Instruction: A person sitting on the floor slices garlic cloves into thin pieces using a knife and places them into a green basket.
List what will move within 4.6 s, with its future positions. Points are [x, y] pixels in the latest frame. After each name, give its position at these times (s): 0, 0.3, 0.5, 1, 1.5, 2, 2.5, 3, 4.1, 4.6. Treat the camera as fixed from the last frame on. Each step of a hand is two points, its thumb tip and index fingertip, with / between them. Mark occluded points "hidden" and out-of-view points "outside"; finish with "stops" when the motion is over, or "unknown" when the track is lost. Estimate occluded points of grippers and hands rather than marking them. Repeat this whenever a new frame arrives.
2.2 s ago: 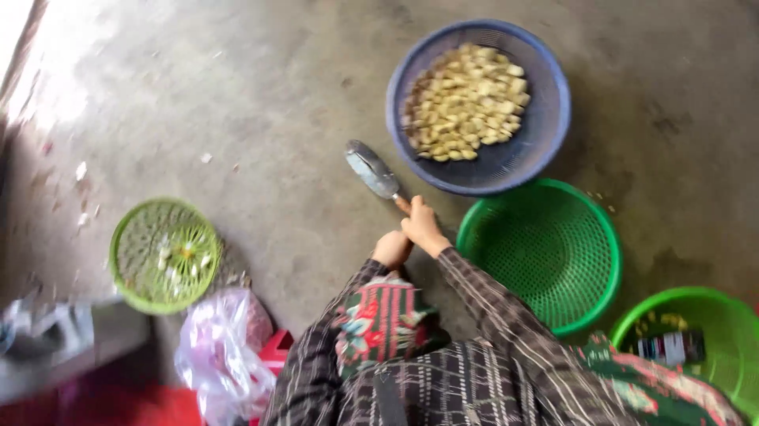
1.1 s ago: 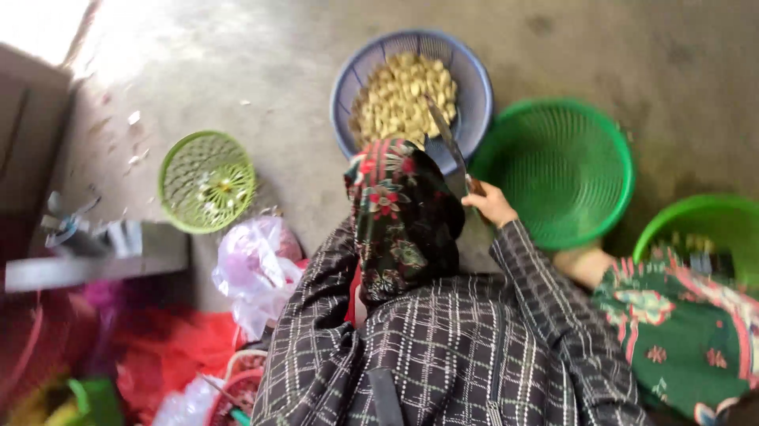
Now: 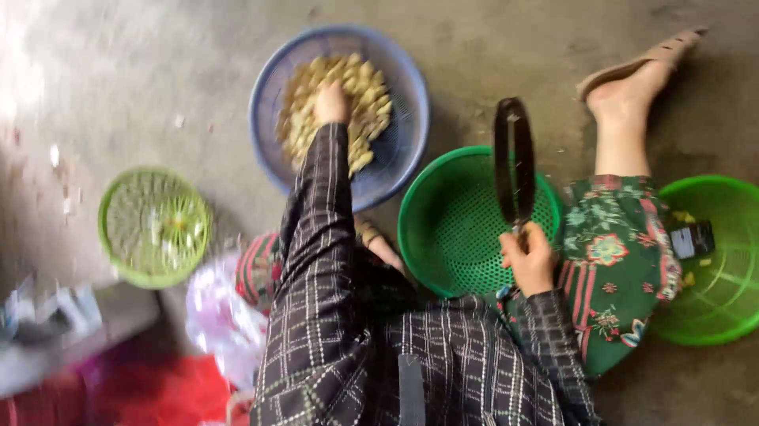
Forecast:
black slicing knife: [515, 172] [504, 187] [485, 175] [499, 148] [484, 158] [434, 179] [437, 179] [443, 175] [443, 181] [440, 182]
peeled garlic clove: hidden hidden [334, 102] [438, 155] [407, 171] [423, 180] [429, 179] [432, 189] [433, 178] [428, 190]
left hand: [337, 83]/[334, 80] [359, 116]/[347, 101] [349, 121]/[341, 105] [442, 154]/[440, 145] [407, 172]/[410, 164] [420, 182]/[418, 176] [428, 177]/[426, 175] [430, 185]/[429, 183] [424, 170]/[426, 170] [420, 177]/[415, 176]
right hand: [505, 239]/[511, 232] [507, 243]/[521, 234] [492, 227]/[505, 220] [499, 206]/[497, 203] [488, 212]/[489, 210] [463, 220]/[466, 197] stops

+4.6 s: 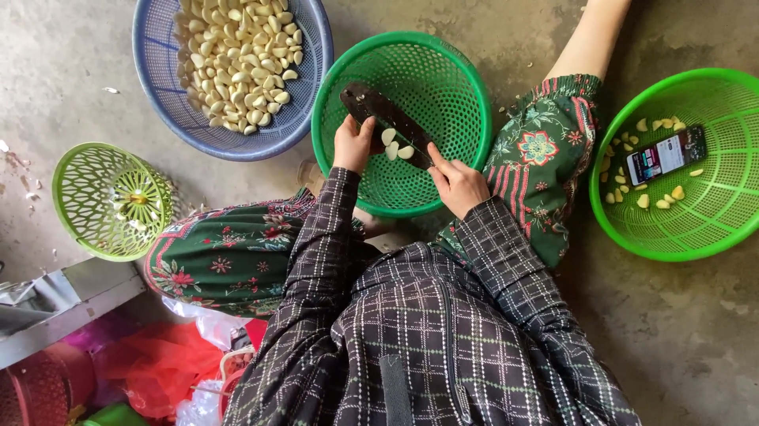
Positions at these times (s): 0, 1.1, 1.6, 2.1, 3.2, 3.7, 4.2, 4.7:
black slicing knife: [390, 127] [399, 120] [408, 109] [396, 116] [386, 106] [388, 108] [385, 116] [403, 103]
peeled garlic clove: hidden hidden hidden [290, 60] [382, 118] [384, 106] [377, 109] hidden
left hand: [372, 119]/[367, 118] [370, 114]/[360, 106] [292, 75]/[292, 75] [294, 60]/[283, 58] [374, 118]/[372, 112] [351, 90]/[372, 99] [370, 105]/[366, 103] [374, 111]/[364, 93]
right hand: [429, 170]/[426, 144] [432, 167]/[432, 142] [435, 162]/[439, 143] [425, 164]/[424, 149] [426, 160]/[426, 133] [425, 161]/[425, 135] [424, 164]/[422, 140] [433, 158]/[435, 132]

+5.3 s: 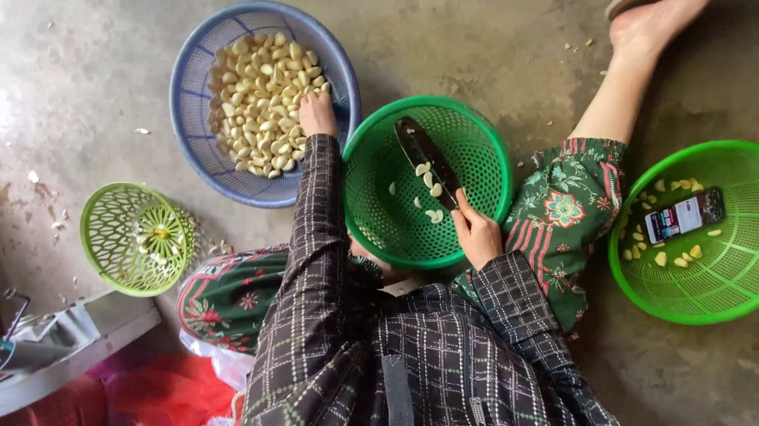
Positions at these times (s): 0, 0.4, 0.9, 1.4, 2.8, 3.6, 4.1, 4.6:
black slicing knife: [428, 163] [422, 160] [413, 165] [418, 161] [437, 158] [446, 161] [403, 164] [426, 155]
peeled garlic clove: hidden [342, 119] [398, 157] [411, 154] hidden hidden hidden hidden
peeled garlic clove: hidden hidden hidden hidden hidden [311, 107] [386, 153] [397, 150]
left hand: [327, 100]/[323, 100] [347, 112]/[342, 103] [398, 156]/[396, 152] [398, 146]/[400, 156] [393, 159]/[399, 145] [310, 110]/[303, 102] [391, 156]/[389, 149] [393, 153]/[395, 140]
right hand: [453, 213]/[458, 189] [452, 211]/[453, 188] [450, 215]/[452, 192] [453, 213]/[455, 189] [454, 208]/[457, 192] [457, 200]/[453, 195] [440, 214]/[441, 192] [450, 213]/[451, 191]

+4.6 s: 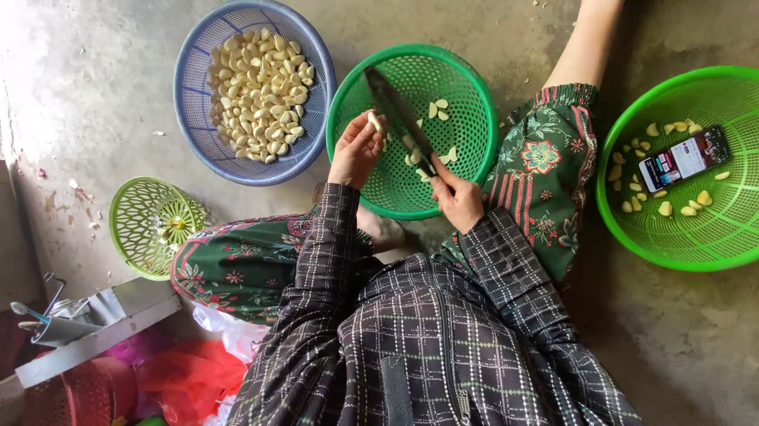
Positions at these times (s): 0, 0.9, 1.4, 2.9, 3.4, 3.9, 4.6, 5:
black slicing knife: [402, 123] [379, 144] [389, 137] [392, 145] [426, 128] [429, 123] [386, 143] [387, 140]
peeled garlic clove: [375, 122] [368, 137] [384, 138] [385, 145] hidden hidden hidden hidden
left hand: [370, 125]/[372, 113] [369, 133]/[368, 131] [373, 131]/[377, 129] [377, 133]/[367, 127] [336, 113]/[334, 104] [321, 107]/[317, 107] [369, 141]/[367, 132] [374, 142]/[372, 137]
right hand: [433, 178]/[432, 157] [422, 190]/[417, 166] [427, 182]/[425, 157] [430, 187]/[427, 162] [447, 176]/[447, 158] [445, 169]/[437, 167] [429, 188]/[425, 165] [429, 185]/[426, 161]

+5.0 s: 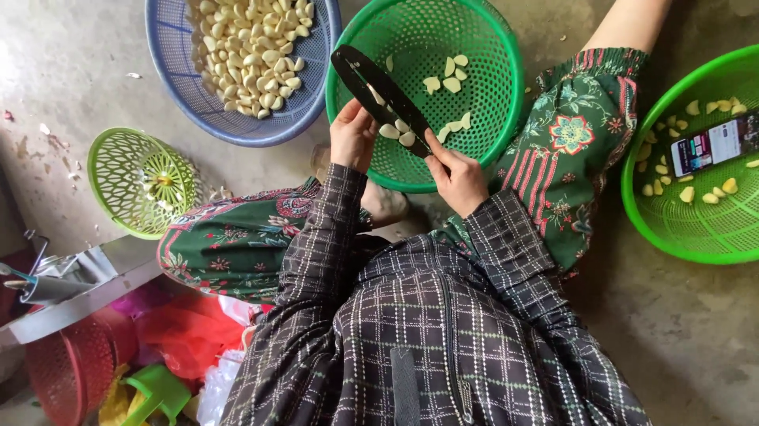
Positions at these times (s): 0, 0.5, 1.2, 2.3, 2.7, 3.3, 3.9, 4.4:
black slicing knife: [383, 103] [385, 103] [384, 111] [416, 96] [389, 98] [392, 94] [390, 104] [390, 105]
peeled garlic clove: hidden hidden hidden hidden [358, 85] [388, 107] [383, 97] [381, 108]
left hand: [369, 103]/[367, 96] [363, 91]/[370, 91] [368, 92]/[362, 81] [305, 71]/[308, 68] [356, 90]/[352, 76] [381, 112]/[379, 108] [367, 92]/[371, 99] [368, 94]/[366, 107]

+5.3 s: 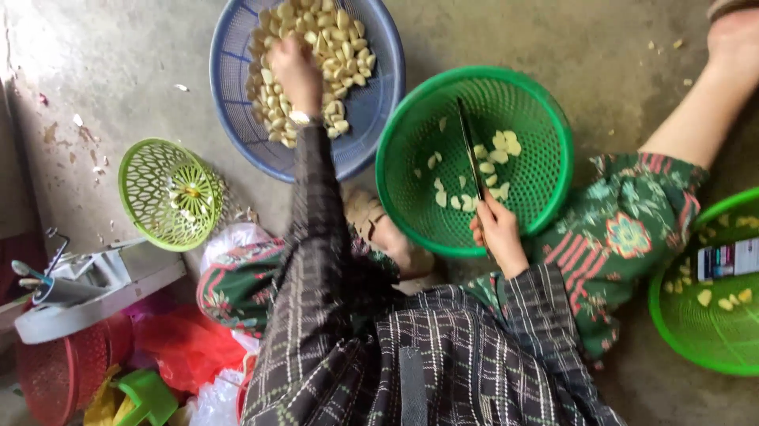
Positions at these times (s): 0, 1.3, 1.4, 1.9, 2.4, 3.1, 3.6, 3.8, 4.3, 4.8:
black slicing knife: [471, 151] [472, 147] [473, 146] [473, 145] [469, 156] [447, 171] [449, 174] [456, 166] [456, 167] [451, 173]
peeled garlic clove: hidden hidden hidden hidden [362, 68] [438, 163] [437, 160] [454, 162] [431, 159] [437, 162]
left hand: [300, 45]/[301, 41] [305, 8]/outside outside/[316, 4] [346, 104]/[339, 115] [368, 76]/[363, 63] [435, 167]/[433, 160] [437, 162]/[439, 154] [436, 159]/[443, 159] [432, 159]/[432, 144] [429, 150]/[410, 128]
right hand: [480, 205]/[478, 187] [481, 201]/[482, 182] [482, 201]/[484, 182] [482, 199]/[487, 184] [483, 218]/[485, 196] [479, 233]/[486, 209] stops

